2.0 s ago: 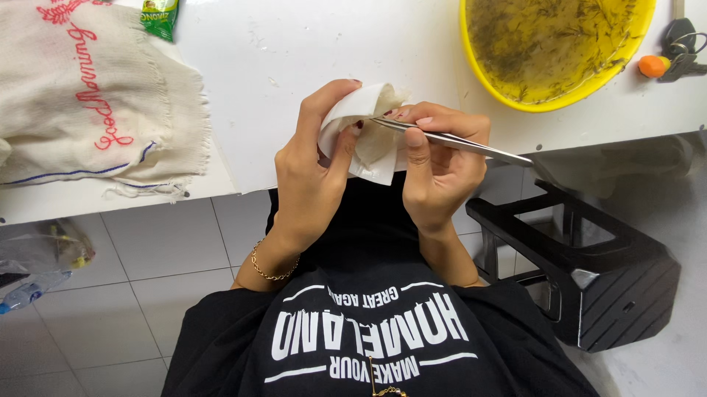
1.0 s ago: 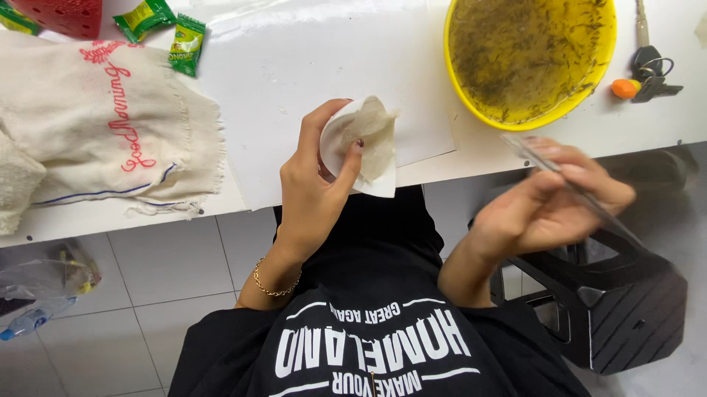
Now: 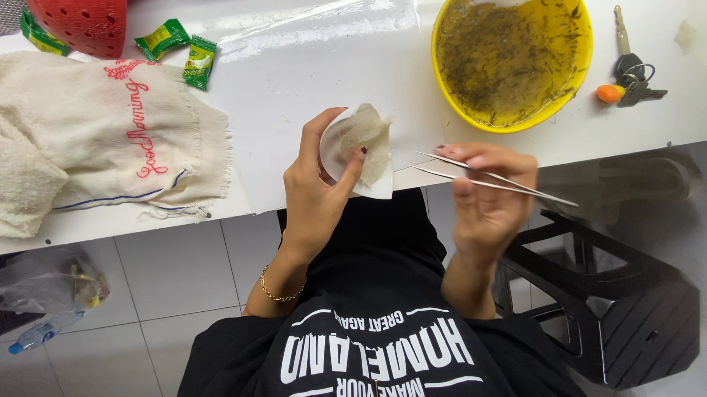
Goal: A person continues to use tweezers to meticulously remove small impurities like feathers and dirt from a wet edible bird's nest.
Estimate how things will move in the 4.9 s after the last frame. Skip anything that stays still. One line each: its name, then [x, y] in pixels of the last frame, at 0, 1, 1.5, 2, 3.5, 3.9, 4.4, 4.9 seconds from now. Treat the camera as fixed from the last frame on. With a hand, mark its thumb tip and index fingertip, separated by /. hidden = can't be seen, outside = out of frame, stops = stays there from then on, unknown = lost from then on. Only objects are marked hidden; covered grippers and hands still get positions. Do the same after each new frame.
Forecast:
metal tweezers: [495, 182] [426, 163] [431, 163] [429, 167] [592, 192] [598, 154] [496, 190] [410, 171]
wet bird's nest on white liner: [359, 151] [357, 152] [357, 151] [357, 150] [357, 149] [353, 146] [348, 143] [345, 135]
left hand: [359, 153]/[339, 116] [356, 150]/[344, 113] [353, 151]/[339, 116] [355, 149]/[338, 114] [356, 152]/[340, 112] [357, 155]/[333, 110] [355, 163]/[330, 103] [344, 147]/[331, 100]
right hand: [456, 177]/[471, 165] [392, 151]/[405, 153] [401, 152]/[413, 154] [398, 155]/[408, 157] [570, 161]/[587, 171] [567, 139]/[583, 135] [459, 187]/[480, 171] [380, 163]/[397, 160]

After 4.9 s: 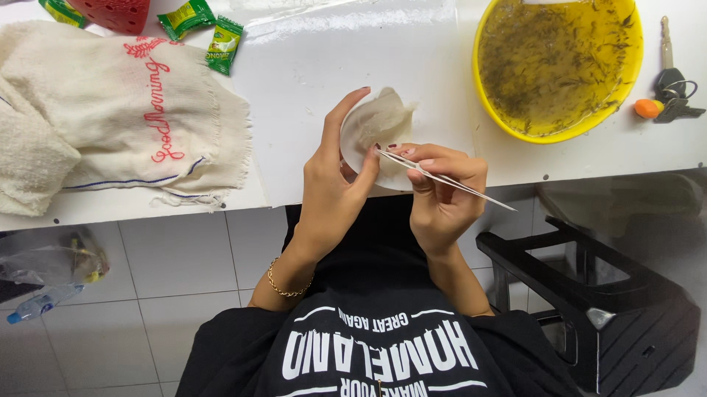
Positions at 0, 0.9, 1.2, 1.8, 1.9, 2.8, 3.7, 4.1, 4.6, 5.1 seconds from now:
metal tweezers: [446, 180] [416, 181] [419, 179] [425, 181] [421, 181] [436, 178] [436, 177] [418, 177] stops
right hand: [415, 169]/[432, 167] [382, 157]/[392, 158] [382, 157]/[392, 158] [387, 162]/[399, 160] [385, 163]/[396, 161] [401, 168]/[413, 165] [401, 163]/[414, 160] [381, 157]/[390, 156] stops

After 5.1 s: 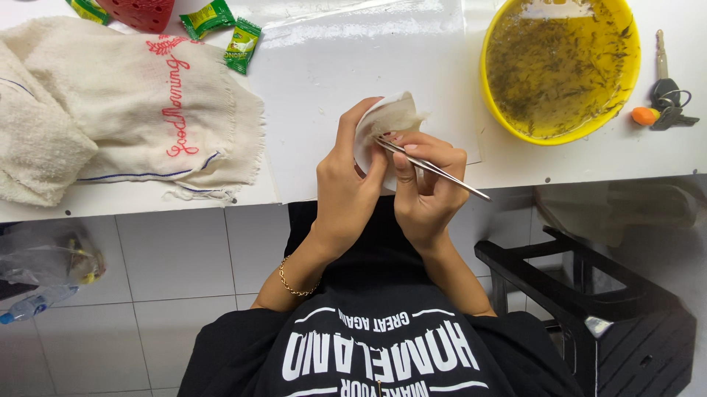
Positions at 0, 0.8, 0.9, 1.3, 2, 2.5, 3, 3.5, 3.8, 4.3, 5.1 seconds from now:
metal tweezers: [432, 168] [434, 168] [430, 168] [453, 169] [524, 186] [452, 170] [450, 171] [469, 171] [644, 152] [489, 167] [452, 170]
right hand: [397, 153]/[408, 152] [399, 153]/[410, 152] [395, 150]/[406, 152] [421, 158]/[431, 159] [490, 173]/[506, 161] [419, 153]/[432, 155] [416, 151]/[426, 155] [433, 156]/[446, 160] [619, 132]/[639, 134] [457, 161]/[483, 143] [417, 150]/[429, 153]

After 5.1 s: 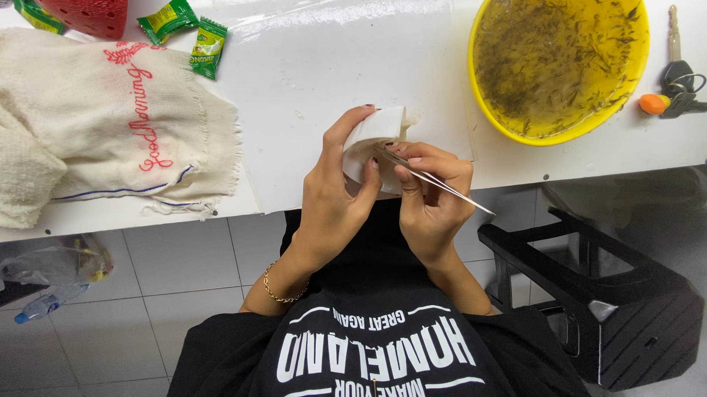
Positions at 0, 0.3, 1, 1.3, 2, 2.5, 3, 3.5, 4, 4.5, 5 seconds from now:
left hand: [370, 162]/[361, 109] [363, 156]/[359, 112] stops

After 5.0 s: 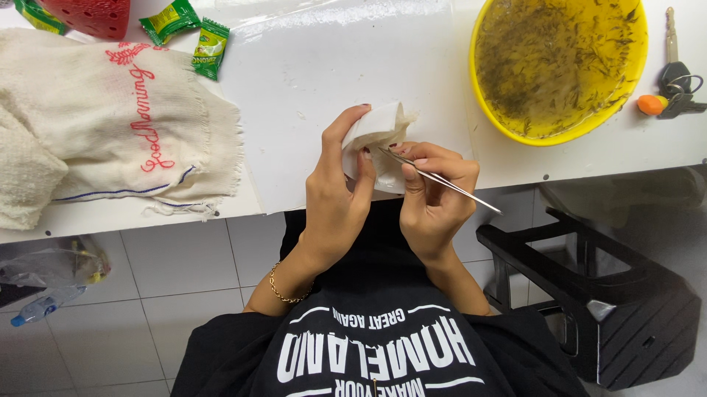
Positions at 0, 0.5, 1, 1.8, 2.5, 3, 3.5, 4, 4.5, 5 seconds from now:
metal tweezers: [440, 180] [442, 179] [640, 155] [526, 187] [501, 171] [480, 180] [442, 188] [447, 186] [442, 191] [449, 188]
left hand: [361, 152]/[357, 109] [361, 152]/[357, 109] [356, 156]/[355, 108] [355, 155]/[341, 105] [374, 161]/[352, 100] [370, 155]/[363, 103] stops
right hand: [406, 159]/[418, 164] [409, 159]/[421, 164] [609, 132]/[630, 128] [495, 187]/[526, 159] [471, 166]/[498, 145] [444, 175]/[462, 160] [411, 173]/[426, 172] [416, 174]/[432, 172] [407, 173]/[423, 169] [418, 173]/[434, 171]

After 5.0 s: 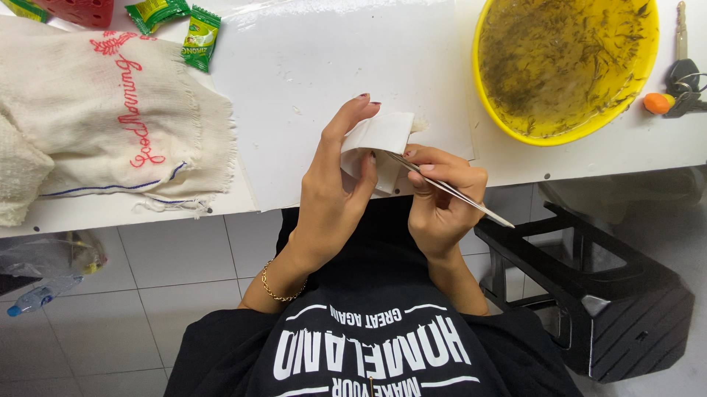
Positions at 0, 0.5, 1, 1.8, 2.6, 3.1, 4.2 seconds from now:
metal tweezers: [449, 190] [446, 189] [438, 187] [443, 186] [480, 191] [652, 195] [442, 191]
right hand: [416, 174]/[433, 172] [414, 174]/[433, 172] [405, 173]/[427, 169] [410, 173]/[434, 172] [444, 186]/[466, 182] [626, 169]/[644, 172] [408, 175]/[429, 173]

